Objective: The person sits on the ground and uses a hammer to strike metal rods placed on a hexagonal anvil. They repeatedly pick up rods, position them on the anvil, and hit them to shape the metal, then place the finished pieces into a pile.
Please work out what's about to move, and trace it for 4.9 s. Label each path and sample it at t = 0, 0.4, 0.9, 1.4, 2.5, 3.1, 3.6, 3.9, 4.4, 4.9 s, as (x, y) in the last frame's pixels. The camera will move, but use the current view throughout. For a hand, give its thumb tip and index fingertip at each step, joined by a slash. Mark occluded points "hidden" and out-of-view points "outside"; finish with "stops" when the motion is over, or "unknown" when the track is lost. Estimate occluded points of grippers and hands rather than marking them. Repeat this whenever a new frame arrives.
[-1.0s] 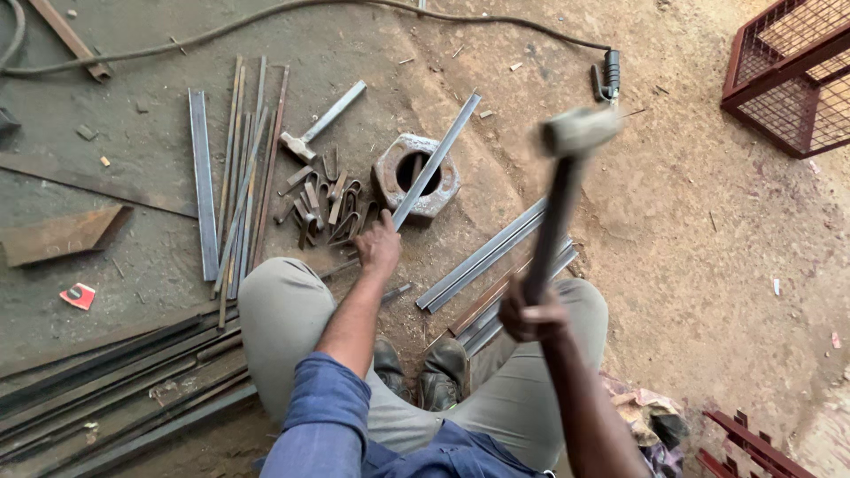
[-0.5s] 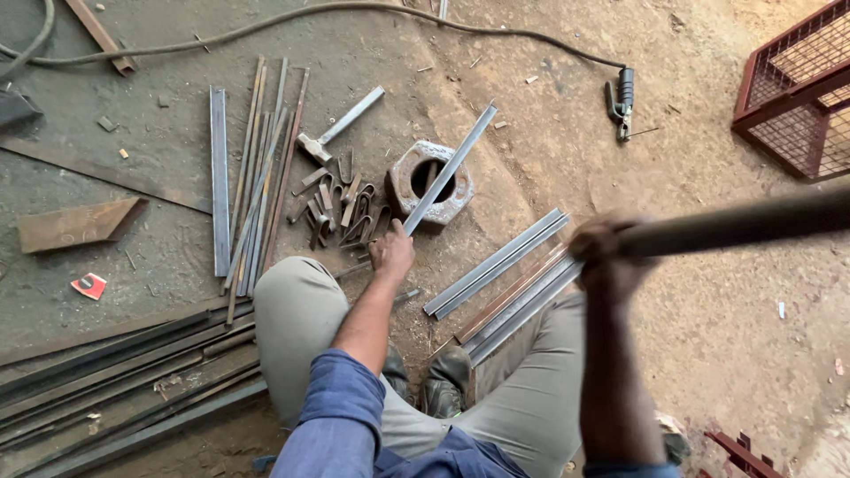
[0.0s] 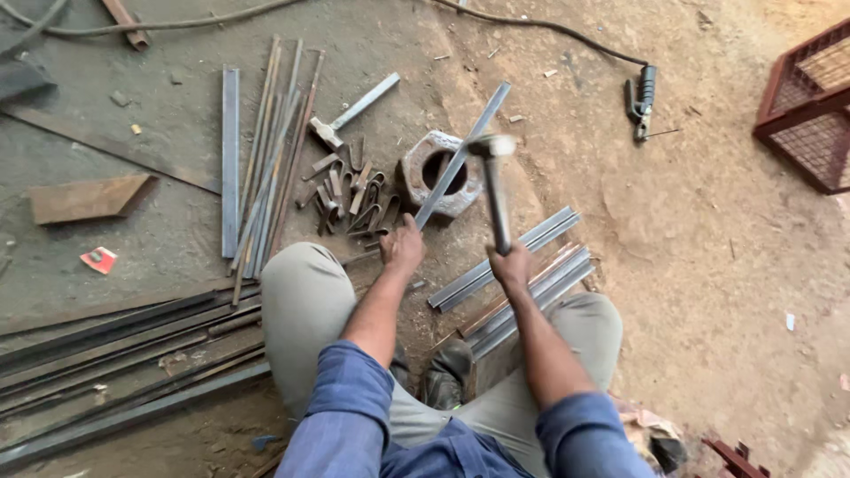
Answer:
steel angle bar: (460, 157) (458, 153) (457, 167) (457, 167) (457, 167) (456, 161) (478, 174) (486, 167) (484, 170) (470, 164)
steel hammer with silver pipe handle: (495, 197) (512, 216) (552, 188) (555, 159) (535, 197) stops
hammer with greenish-grey metal handle: (356, 110) (356, 110) (356, 110) (357, 123) (476, 197) (481, 223) (485, 251) (483, 247) (485, 252) (495, 229)
left hand: (421, 236)/(406, 217) (430, 222)/(405, 204) (346, 181)/(322, 160) (346, 165)/(315, 164) (462, 173)/(440, 163) (421, 247)/(414, 213) (471, 197)/(495, 203) (476, 175)/(505, 183) (477, 167)/(508, 184) (467, 203)/(473, 213)
right hand: (491, 244)/(503, 248) (484, 262)/(493, 270) (554, 223)/(565, 204) (575, 180)/(581, 180) (473, 237)/(485, 223) (466, 258)/(478, 274) (467, 260)/(472, 265) (467, 262)/(476, 278) (466, 263)/(474, 279) (476, 262)/(488, 276)

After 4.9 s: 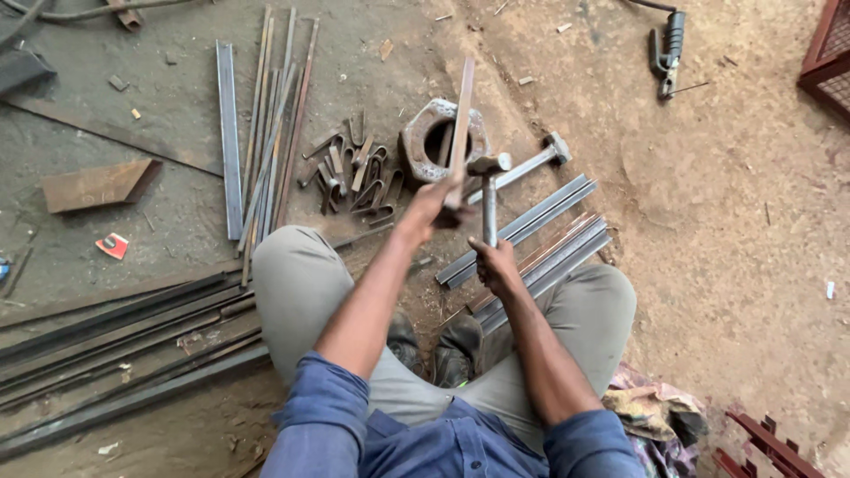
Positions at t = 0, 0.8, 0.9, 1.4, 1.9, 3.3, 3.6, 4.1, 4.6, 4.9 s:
steel angle bar: (461, 135) (466, 120) (462, 135) (443, 176) (446, 188) (473, 158) (474, 147) (452, 125) (463, 117) (441, 132)
hammer with greenish-grey metal handle: (489, 203) (493, 190) (534, 183) (573, 128) (486, 182) (489, 190) (492, 187) (528, 158) (487, 184) (557, 130)
left hand: (458, 176)/(466, 187) (446, 189)/(435, 204) (443, 194)/(432, 209) (429, 237)/(418, 257) (437, 237)/(442, 241) (468, 177)/(508, 192) (467, 168)/(510, 181) (431, 195)/(438, 220) (440, 191)/(440, 207) (426, 209)/(426, 228)
right hand: (470, 238)/(482, 253) (494, 216)/(500, 225) (504, 209)/(510, 222) (536, 160)/(522, 160) (490, 202)/(486, 233) (485, 214)/(485, 241) (481, 210)/(484, 231) (527, 196)/(511, 219) (489, 203)/(489, 214) (535, 171)/(522, 187)

